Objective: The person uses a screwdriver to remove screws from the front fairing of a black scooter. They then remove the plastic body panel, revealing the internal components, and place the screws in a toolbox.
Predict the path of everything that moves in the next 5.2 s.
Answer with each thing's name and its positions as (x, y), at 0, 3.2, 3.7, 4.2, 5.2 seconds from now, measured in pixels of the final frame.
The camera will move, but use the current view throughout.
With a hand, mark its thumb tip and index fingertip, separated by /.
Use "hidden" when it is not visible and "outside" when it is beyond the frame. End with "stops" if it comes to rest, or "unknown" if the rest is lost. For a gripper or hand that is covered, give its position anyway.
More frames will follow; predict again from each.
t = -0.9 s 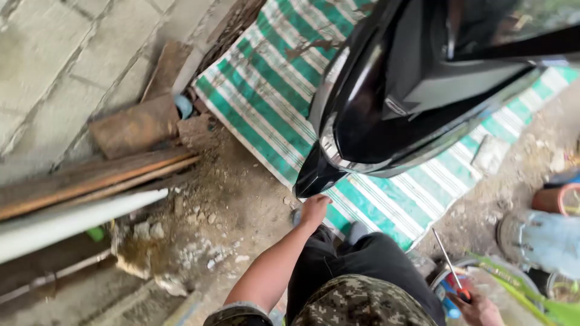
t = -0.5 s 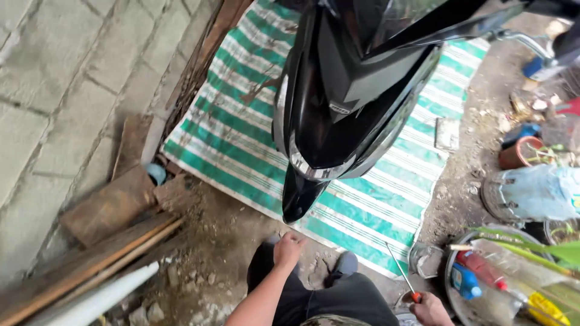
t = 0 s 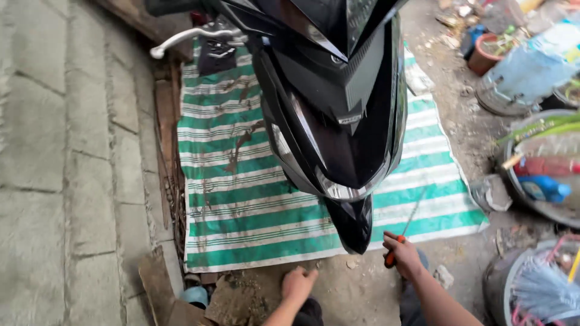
screwdriver with orange and black handle: (404, 232) hidden hidden hidden (324, 195)
left hand: (317, 270)/(308, 277) (294, 172)/(299, 161) (297, 185)/(305, 194) (308, 177)/(315, 171) (323, 185)/(323, 173)

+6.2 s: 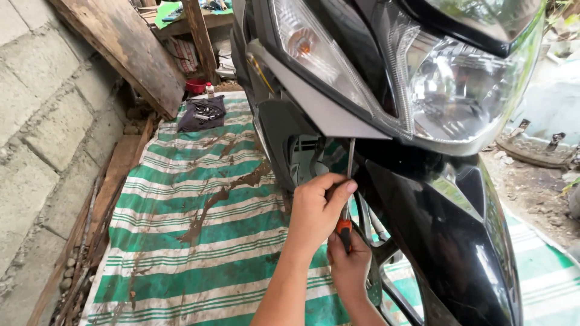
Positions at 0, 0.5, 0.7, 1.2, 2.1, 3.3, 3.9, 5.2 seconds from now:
screwdriver with orange and black handle: (347, 201) (343, 201) (343, 204) (345, 205) (343, 203) (344, 206) (345, 205) (335, 315)
small silver screw: hidden hidden hidden hidden hidden (352, 139) (351, 139) (285, 169)
left hand: (353, 183)/(351, 186) (351, 185)/(344, 198) (353, 187)/(341, 196) (354, 190)/(344, 185) (351, 186)/(348, 192) (347, 182)/(346, 194) (344, 181)/(353, 189) (281, 170)/(289, 169)
right hand: (331, 236)/(334, 251) (321, 265)/(329, 242) (318, 262)/(334, 244) (321, 262)/(341, 263) (324, 264)/(334, 237) (329, 264)/(333, 244) (343, 241)/(339, 223) outside

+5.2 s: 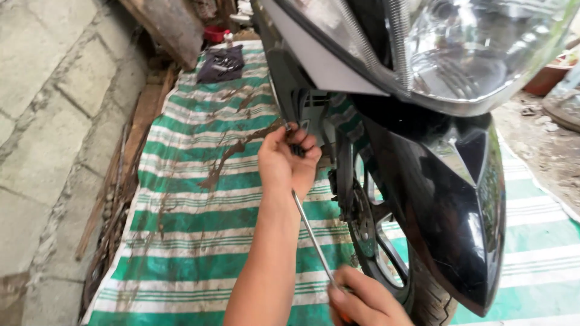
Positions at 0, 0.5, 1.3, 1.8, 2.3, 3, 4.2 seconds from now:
screwdriver with orange and black handle: (326, 267) (354, 290) (394, 323) (382, 317) (392, 312) (380, 244) (384, 245)
handful of small dark screws: (297, 149) (295, 204) (308, 235) (303, 237) (303, 236) (323, 273) (315, 266)
small silver screw: (290, 127) (280, 190) (288, 226) (286, 227) (294, 226) (332, 268) (337, 267)
left hand: (286, 128)/(294, 128) (277, 194)/(287, 192) (288, 229)/(296, 235) (286, 229)/(294, 238) (292, 229)/(297, 234) (322, 261)/(347, 251) (286, 239)/(330, 230)

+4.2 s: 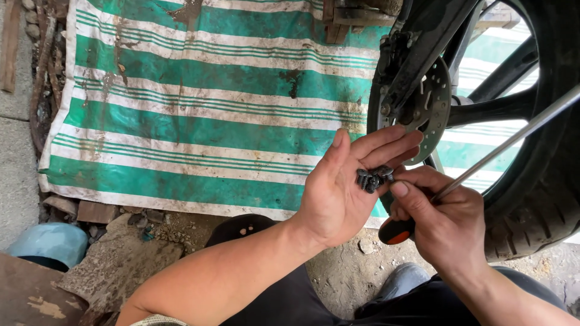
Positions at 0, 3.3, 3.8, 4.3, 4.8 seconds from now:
screwdriver with orange and black handle: (476, 168) outside outside outside outside
right hand: (398, 183)/(393, 183) outside/(565, 101) outside/(563, 93) outside outside

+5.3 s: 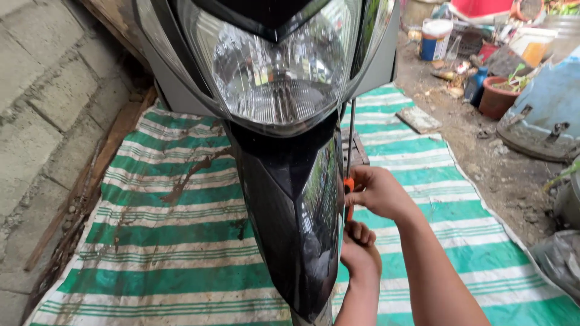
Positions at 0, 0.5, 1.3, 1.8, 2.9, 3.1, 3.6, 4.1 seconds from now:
screwdriver with orange and black handle: (350, 168) (346, 164) (342, 166) (342, 168) (350, 170) (370, 193) (525, 285) (428, 262)
left hand: (338, 224)/(354, 230) (333, 217)/(348, 217) (330, 218)/(346, 217) (340, 222)/(346, 225) (335, 215)/(355, 224) (348, 233)/(372, 235) (382, 232)/(396, 244) outside
right hand: (339, 205)/(347, 194) (336, 200)/(341, 185) (336, 185)/(336, 177) (334, 171)/(344, 170) (354, 101)/(349, 98) (363, 132)/(358, 132) (399, 246)/(386, 241) (410, 231)/(401, 251)

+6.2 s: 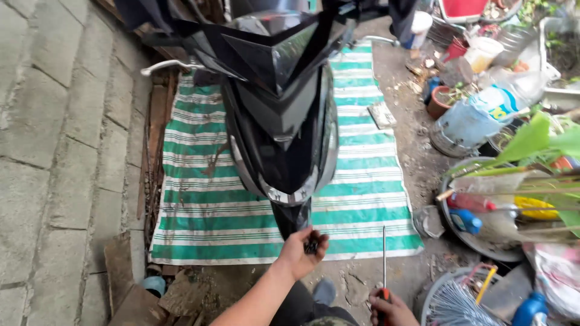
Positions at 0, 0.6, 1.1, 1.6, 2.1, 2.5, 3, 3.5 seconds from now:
screwdriver with orange and black handle: (384, 279) (438, 211) (466, 124) (446, 17) outside outside outside outside
handful of small dark screws: (311, 245) (391, 164) hidden hidden hidden hidden hidden outside
left hand: (312, 226)/(316, 235) (391, 148)/(400, 154) (436, 97)/(441, 99) (466, 5)/(456, 19) outside outside outside outside
right hand: (368, 298)/(372, 296) (429, 226)/(429, 226) (457, 133)/(457, 133) (455, 30)/(457, 24) outside outside outside outside

